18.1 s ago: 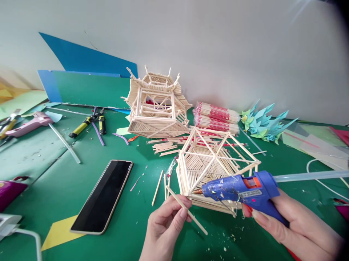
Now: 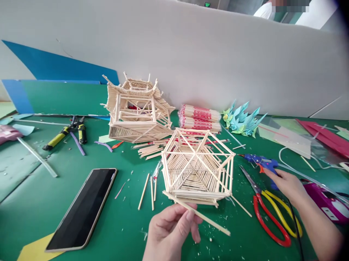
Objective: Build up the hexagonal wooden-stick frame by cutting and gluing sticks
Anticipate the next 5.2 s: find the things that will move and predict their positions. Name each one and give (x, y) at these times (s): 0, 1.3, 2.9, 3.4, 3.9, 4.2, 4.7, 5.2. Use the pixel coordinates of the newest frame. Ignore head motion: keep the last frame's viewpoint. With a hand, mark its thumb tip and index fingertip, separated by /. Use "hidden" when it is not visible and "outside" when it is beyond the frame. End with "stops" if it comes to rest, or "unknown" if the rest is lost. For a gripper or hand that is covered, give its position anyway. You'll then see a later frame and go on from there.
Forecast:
wooden stick: (196, 213) (188, 192) (194, 191) (195, 190) (198, 189) hidden hidden hidden
hexagonal wooden-stick frame: (196, 167) (196, 167) (196, 167) (196, 167) (196, 167) (196, 167) (196, 167) (199, 160)
left hand: (199, 212)/(200, 211) (166, 202)/(163, 185) unknown
right hand: (266, 168)/(270, 174) (206, 188)/(206, 200) (210, 184)/(207, 194) (209, 185)/(207, 193) (208, 183)/(204, 186) (245, 163)/(237, 160) (226, 200)/(231, 192) (227, 196)/(230, 195)

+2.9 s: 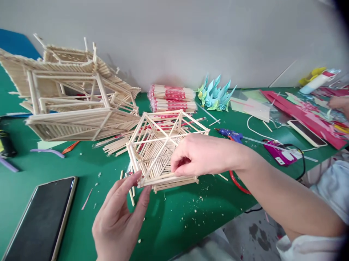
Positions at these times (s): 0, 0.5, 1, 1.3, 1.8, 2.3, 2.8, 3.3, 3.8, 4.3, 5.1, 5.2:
hexagonal wooden-stick frame: (165, 151) (165, 151) (165, 151) (165, 151) (165, 151) (171, 145) stops
right hand: (182, 169)/(181, 179) (182, 170)/(181, 179) (180, 168)/(177, 172) (215, 138)/(207, 137) (202, 178)/(207, 169) (204, 173)/(206, 172) (204, 174)/(206, 173) (205, 173)/(206, 172) (205, 175)/(206, 173) (206, 173)/(204, 171) stops

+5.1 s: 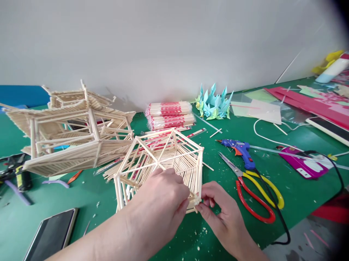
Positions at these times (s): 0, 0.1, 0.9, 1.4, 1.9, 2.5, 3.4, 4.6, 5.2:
hexagonal wooden-stick frame: (161, 171) (161, 171) (161, 171) (161, 171) (161, 171) (161, 172) (161, 172) (165, 180) (165, 180)
left hand: (185, 197)/(182, 213) (184, 197)/(181, 213) (183, 197)/(181, 213) (183, 199)/(186, 211) (186, 197)/(189, 211) (188, 211)/(189, 211) (187, 203)/(186, 217) (145, 226)/(151, 223) (135, 222)/(144, 226)
right hand: (199, 202)/(198, 204) (199, 202)/(198, 204) (199, 204)/(199, 204) (197, 204)/(196, 203) (201, 207)/(196, 202) (198, 204)/(195, 202) (199, 205)/(195, 202) (200, 207)/(195, 199) (202, 208)/(197, 191)

